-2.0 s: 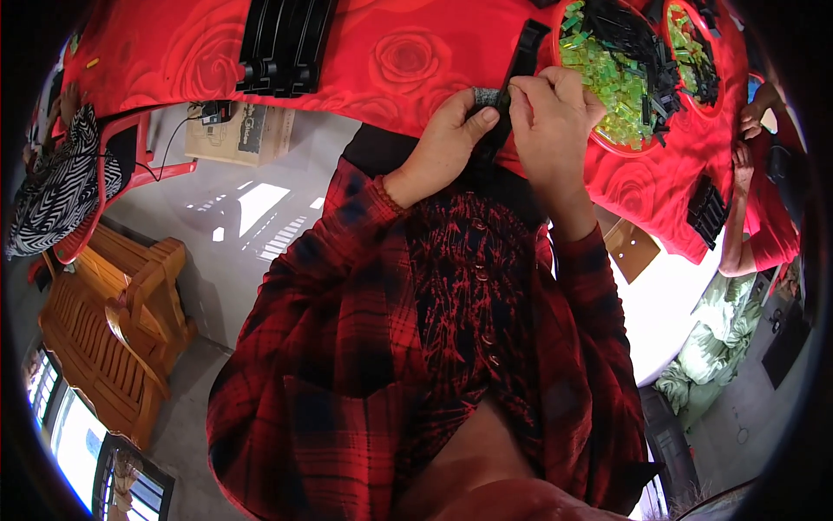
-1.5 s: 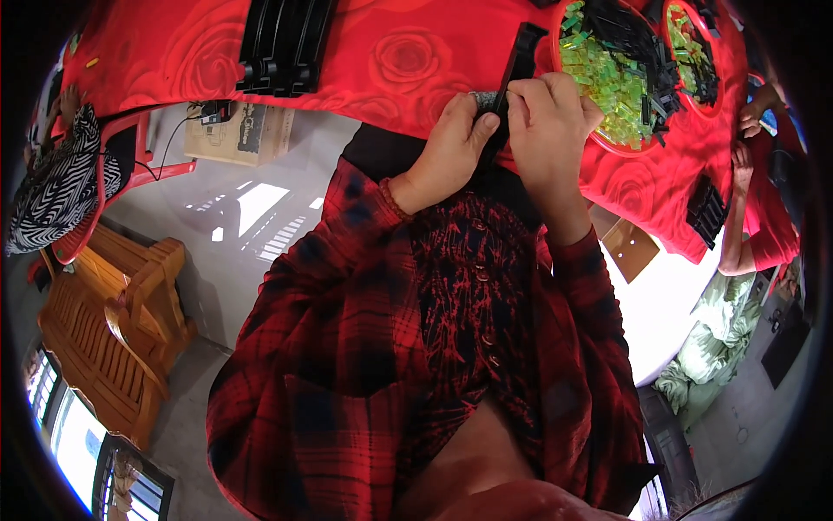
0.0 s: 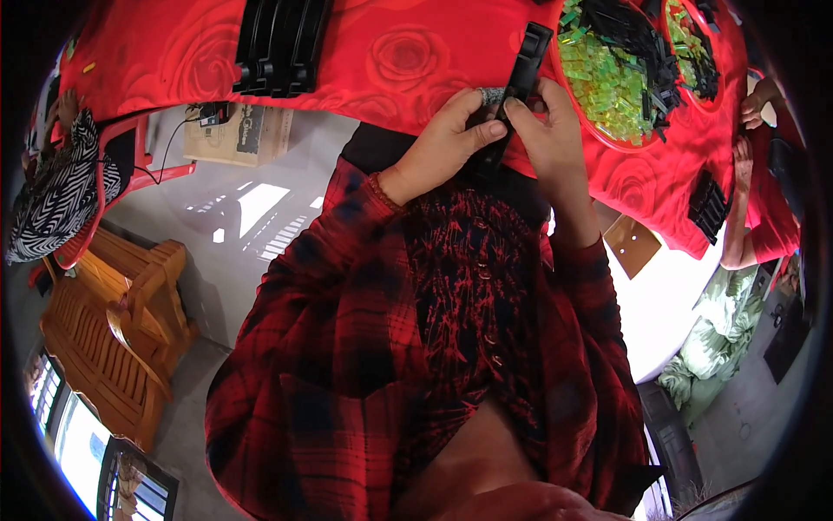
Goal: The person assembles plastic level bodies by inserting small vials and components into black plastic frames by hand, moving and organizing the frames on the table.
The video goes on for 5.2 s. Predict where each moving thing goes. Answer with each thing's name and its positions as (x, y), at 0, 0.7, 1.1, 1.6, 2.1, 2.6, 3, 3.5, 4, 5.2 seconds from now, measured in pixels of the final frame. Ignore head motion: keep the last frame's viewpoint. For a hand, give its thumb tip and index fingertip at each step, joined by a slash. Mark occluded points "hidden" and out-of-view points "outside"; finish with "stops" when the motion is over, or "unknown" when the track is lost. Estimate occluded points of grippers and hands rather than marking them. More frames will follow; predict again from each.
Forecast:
long black plastic level frame: (513, 99) (519, 104) (503, 94) (510, 88) (512, 94) (513, 94) (523, 87) (498, 79) (500, 85) (501, 87)
left hand: (504, 128)/(505, 110) (504, 126)/(509, 116) (494, 112)/(505, 91) (493, 108)/(502, 91) (496, 113)/(501, 110) (496, 109)/(499, 115) (495, 107)/(504, 112) (476, 68)/(506, 77) (481, 71)/(513, 83) (481, 71)/(512, 83)
right hand: (508, 102)/(515, 84) (514, 99)/(514, 96) (510, 98)/(513, 67) (506, 98)/(518, 76) (506, 104)/(519, 96) (508, 113)/(522, 107) (511, 98)/(528, 98) (580, 102)/(583, 84) (629, 62)/(634, 52) (601, 52)/(587, 42)

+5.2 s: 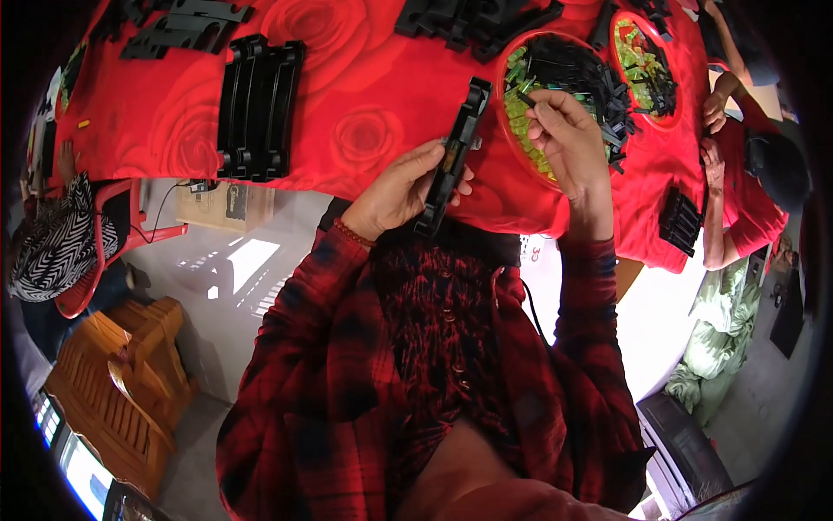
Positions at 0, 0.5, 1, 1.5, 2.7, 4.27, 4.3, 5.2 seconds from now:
small black plastic clip: (527, 100) (525, 110) (528, 124) (501, 126) (447, 138) hidden hidden hidden
left hand: (434, 142)/(465, 148) (436, 143)/(466, 148) (436, 142)/(467, 147) (437, 142)/(467, 146) (434, 142)/(466, 142) (456, 170)/(463, 165) (456, 170)/(463, 166) (461, 163)/(462, 175)
right hand: (545, 104)/(533, 95) (530, 123)/(520, 113) (536, 121)/(524, 112) (519, 118)/(513, 109) (456, 142)/(459, 138) (473, 153)/(469, 145) (476, 153)/(471, 142) (482, 146)/(495, 115)

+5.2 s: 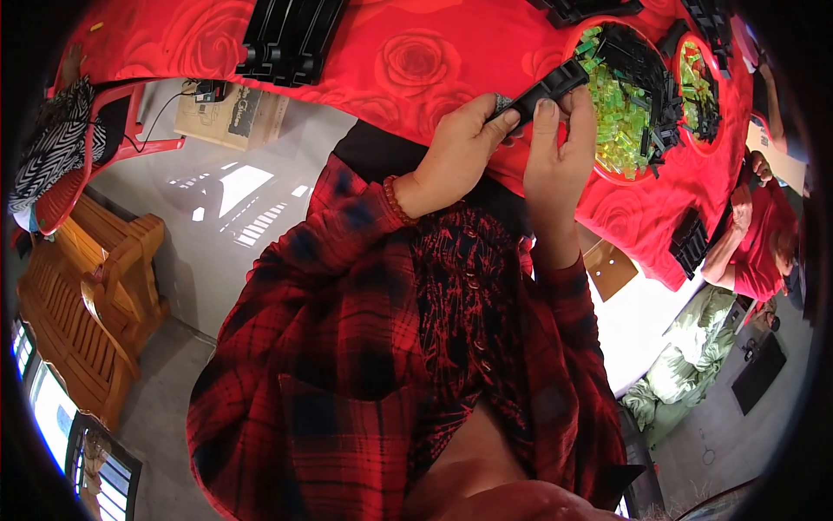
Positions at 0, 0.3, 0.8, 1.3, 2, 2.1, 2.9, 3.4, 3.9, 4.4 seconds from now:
long black plastic level frame: (515, 112) (523, 118) (531, 137) (541, 131) (527, 124) (526, 123) (534, 134) (532, 144) (523, 139) (517, 124)
left hand: (515, 115)/(512, 127) (520, 123)/(519, 137) (531, 133)/(531, 143) (503, 164)/(546, 132) (529, 127)/(532, 137) (525, 124)/(525, 135) (526, 141)/(529, 142) (522, 147)/(522, 146) (515, 150)/(527, 150) (513, 138)/(515, 135)
right hand: (545, 103)/(564, 78) (544, 114)/(571, 88) (555, 130)/(596, 109) (584, 106)/(593, 87) (561, 108)/(581, 82) (556, 111)/(578, 85) (592, 104)/(575, 79) (590, 122)/(580, 93) (576, 102)/(561, 84) (540, 111)/(541, 82)

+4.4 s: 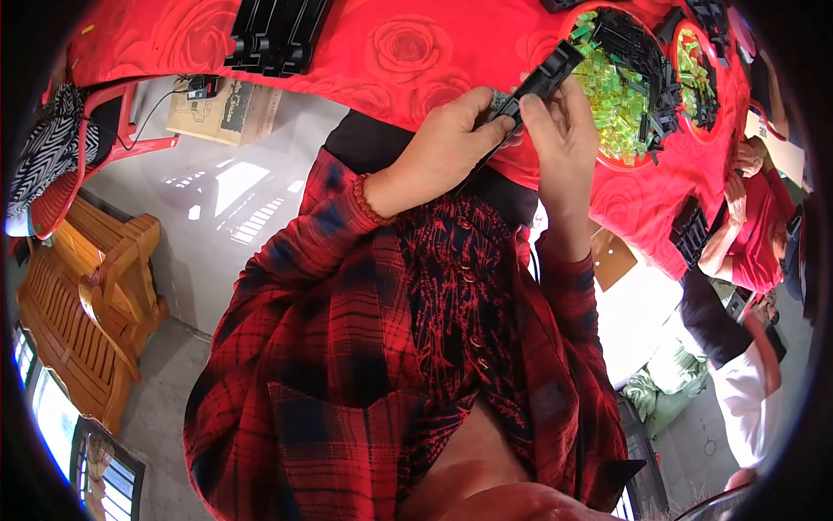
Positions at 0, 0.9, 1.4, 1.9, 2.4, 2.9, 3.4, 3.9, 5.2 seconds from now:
long black plastic level frame: (513, 109) (504, 108) (508, 110) (516, 124) (515, 125) (507, 112) (510, 110) (491, 104) (497, 113)
left hand: (509, 124)/(511, 121) (506, 111)/(503, 123) (512, 112)/(512, 119) (491, 127)/(527, 127) (495, 138)/(529, 126) (506, 120)/(504, 129) (506, 112)/(502, 123) (488, 110)/(475, 109) (495, 115)/(491, 120)
right hand: (536, 95)/(537, 66) (531, 95)/(535, 71) (534, 102)/(540, 71) (547, 88)/(545, 65) (546, 88)/(545, 66) (535, 91)/(538, 67) (539, 103)/(548, 75) (505, 111)/(506, 98) (567, 78)/(555, 57)

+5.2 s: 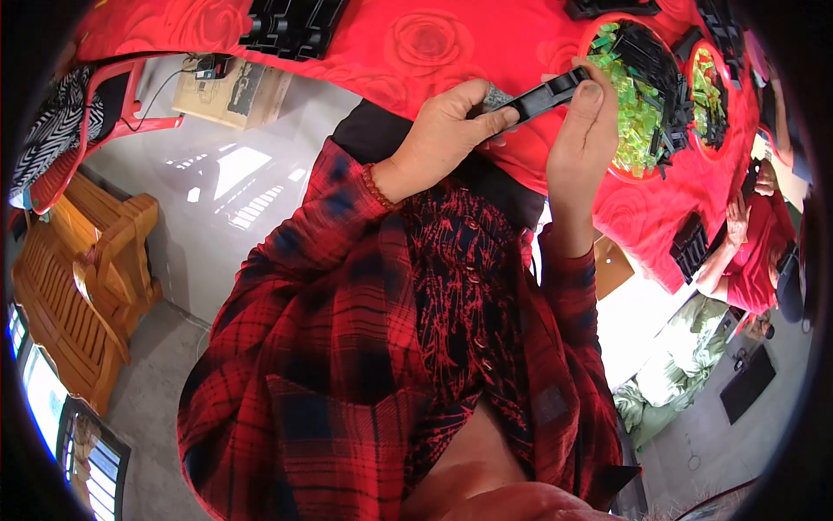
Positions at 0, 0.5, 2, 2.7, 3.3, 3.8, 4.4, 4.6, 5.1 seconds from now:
long black plastic level frame: (513, 113) (521, 118) (529, 105) (526, 120) (536, 115) (536, 112) (522, 57) (501, 57) (484, 70)
left hand: (510, 115)/(506, 119) (519, 123)/(517, 127) (522, 111)/(520, 116) (522, 124)/(517, 123) (492, 75)/(526, 102) (506, 102)/(524, 115) (443, 17)/(458, 3) (479, 39)/(496, 32) (482, 68)/(492, 62)
right hand: (586, 84)/(574, 63) (595, 89)/(583, 74) (634, 71)/(584, 39) (618, 75)/(587, 77) (634, 71)/(605, 61) (639, 78)/(608, 65) (572, 113)/(579, 104) (525, 123)/(557, 108) (529, 123)/(544, 88)

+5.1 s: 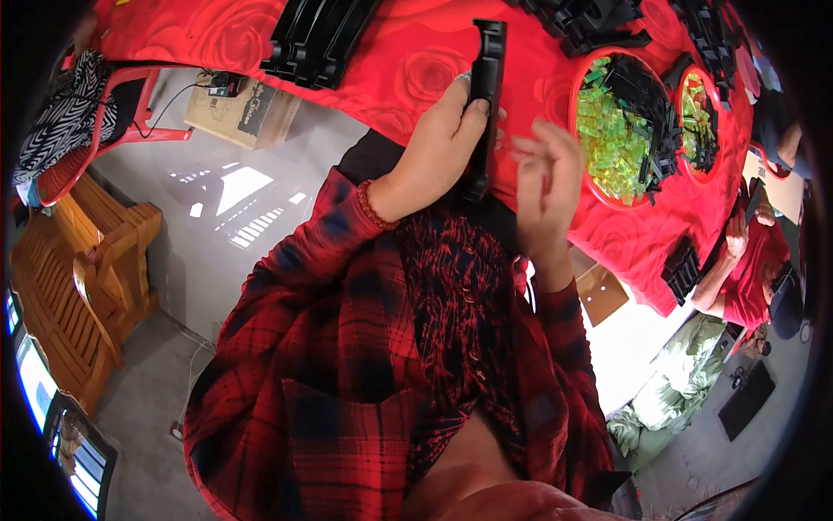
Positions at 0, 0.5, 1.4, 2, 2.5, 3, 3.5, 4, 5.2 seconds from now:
long black plastic level frame: (484, 107) (511, 133) (514, 151) (530, 151) (532, 148) (502, 114) (504, 86) (493, 104) (505, 141)
left hand: (482, 105)/(491, 99) (507, 136)/(502, 153) (511, 154)/(498, 165) (504, 163)/(526, 151) (498, 154)/(515, 143) (467, 118)/(484, 93) (455, 60)/(485, 54) (492, 109)/(501, 117) (497, 144)/(491, 158)
right hand: (523, 157)/(538, 124) (595, 76)/(560, 49) (607, 109)/(567, 79) (633, 104)/(600, 71) (638, 107)/(606, 73) (613, 118)/(592, 91) (511, 159)/(547, 152) (532, 148)/(540, 127) (588, 93)/(554, 75)

